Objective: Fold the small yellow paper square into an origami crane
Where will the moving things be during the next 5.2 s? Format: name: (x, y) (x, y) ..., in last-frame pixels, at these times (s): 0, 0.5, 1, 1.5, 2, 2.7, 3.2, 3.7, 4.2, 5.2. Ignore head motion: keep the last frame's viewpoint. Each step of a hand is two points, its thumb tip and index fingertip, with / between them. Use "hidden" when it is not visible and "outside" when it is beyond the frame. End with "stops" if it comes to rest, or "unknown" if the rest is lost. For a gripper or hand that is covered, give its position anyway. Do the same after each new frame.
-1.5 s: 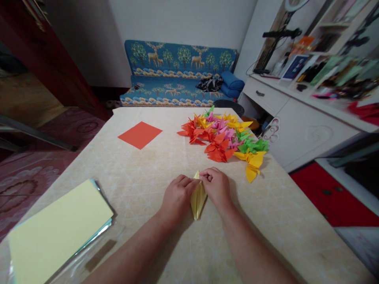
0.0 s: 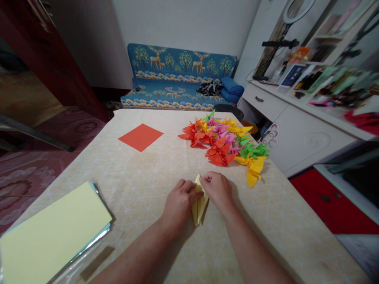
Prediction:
left hand: (198, 198)/(207, 194) (198, 199)/(206, 196) (198, 198)/(207, 195) (195, 195)/(206, 194) (195, 194)/(206, 193) (196, 193)/(205, 194) (195, 202)/(206, 196) (199, 206)/(206, 195) (198, 214)/(206, 197) (192, 224)/(204, 207)
right hand: (204, 178)/(204, 184) (205, 179)/(204, 182) (204, 177)/(207, 179) (209, 186)/(206, 186) (215, 206)/(201, 199) (211, 212)/(200, 207) (208, 218)/(198, 214) (207, 219)/(198, 218) (207, 222)/(197, 218) (219, 212)/(207, 202)

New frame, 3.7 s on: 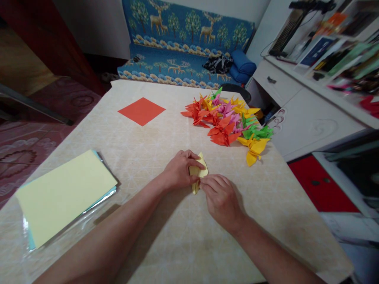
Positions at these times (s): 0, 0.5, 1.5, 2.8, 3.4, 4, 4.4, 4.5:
left hand: (199, 178)/(206, 170) (197, 184)/(206, 171) (192, 192)/(203, 179) (192, 192)/(207, 176) stops
right hand: (206, 189)/(197, 187) (205, 191)/(196, 187) (217, 184)/(207, 175) (215, 177)/(203, 165) (214, 175)/(203, 162) (211, 168)/(202, 158) stops

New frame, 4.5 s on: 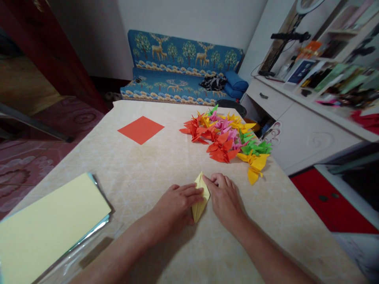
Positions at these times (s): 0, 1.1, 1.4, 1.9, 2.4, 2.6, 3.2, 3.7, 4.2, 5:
pale yellow folded paper: (201, 197) (200, 198) (201, 197) (198, 200) (195, 174) (195, 163) (189, 184) (187, 190) (187, 188) hidden
left hand: (192, 219)/(206, 198) (190, 218)/(206, 199) (191, 219)/(206, 204) (180, 180)/(184, 178) (169, 171)/(170, 160) (182, 177)/(181, 164) (184, 178)/(186, 189) (184, 182)/(184, 176) (181, 209)/(191, 193) (187, 212)/(195, 200)
right hand: (212, 188)/(202, 176) (211, 184)/(198, 173) (212, 174)/(202, 163) (202, 185)/(197, 174) (208, 177)/(213, 181) (200, 178)/(205, 181) (197, 181)/(198, 186) (195, 186)/(199, 193) (195, 187)/(199, 192) (167, 173)/(176, 151)

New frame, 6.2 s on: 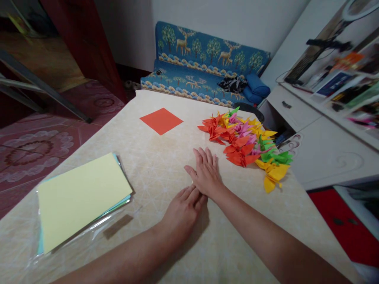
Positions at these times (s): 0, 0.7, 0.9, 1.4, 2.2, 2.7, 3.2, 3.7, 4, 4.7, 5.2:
pale yellow folded paper: hidden (202, 190) (200, 193) (202, 189) (202, 189) (199, 195) (202, 191) (202, 194) (200, 191) (212, 186) (205, 187)
left hand: (201, 207)/(209, 195) (199, 216)/(204, 203) (198, 219)/(204, 205) (203, 239)/(204, 222) (217, 245)/(211, 248) (201, 226)/(205, 211) (205, 224)/(202, 227) (188, 186)/(193, 183) (184, 182)/(188, 176) (189, 179)/(186, 163) (192, 181)/(190, 182)
right hand: (187, 166)/(195, 149) (189, 160)/(193, 144) (185, 168)/(193, 150) (196, 151)/(198, 141) (192, 151)/(198, 139) (182, 174)/(187, 153) (211, 147)/(207, 144) (215, 188)/(209, 174) (193, 202)/(198, 183) (219, 184)/(212, 182) (223, 180)/(212, 180)

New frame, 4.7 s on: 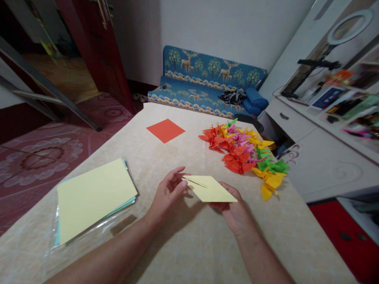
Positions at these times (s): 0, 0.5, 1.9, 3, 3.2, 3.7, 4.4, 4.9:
pale yellow folded paper: (209, 189) (203, 191) (202, 190) (202, 192) stops
left hand: (188, 181)/(186, 168) (191, 184)/(190, 185) (180, 189)/(192, 189) (199, 200)/(204, 200) (197, 201)/(202, 202) (196, 199)/(199, 199) stops
right hand: (216, 188)/(210, 186) (219, 184)/(209, 185) (223, 191)/(216, 190) (208, 200)/(204, 202) (208, 203)/(205, 205) (209, 201)/(206, 205) stops

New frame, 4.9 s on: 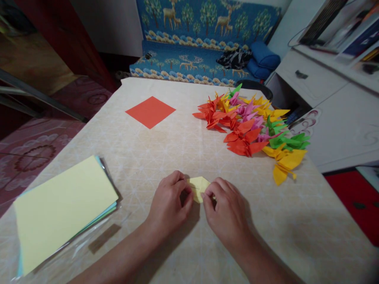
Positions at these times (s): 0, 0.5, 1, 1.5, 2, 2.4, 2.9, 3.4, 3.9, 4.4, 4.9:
pale yellow folded paper: (199, 189) (200, 189) (201, 190) (197, 179) (200, 206) (201, 204) (197, 194) (197, 196) stops
left hand: (190, 194)/(192, 196) (189, 195)/(201, 197) (181, 196)/(196, 195) (185, 180)/(190, 171) (200, 198)/(198, 202) (201, 201)/(198, 201) (189, 186)/(190, 184) (188, 196)/(195, 193) (191, 207)/(194, 208) (194, 211)/(196, 200) (190, 206)/(193, 206)
right hand: (208, 194)/(209, 200) (210, 194)/(212, 194) (218, 191)/(217, 191) (195, 196)/(201, 198) (198, 193)/(204, 186) (208, 185)/(207, 191) (209, 201)/(208, 187) (203, 205)/(196, 202) (204, 208)/(202, 206) (204, 208)/(201, 203) (204, 203)/(204, 206)

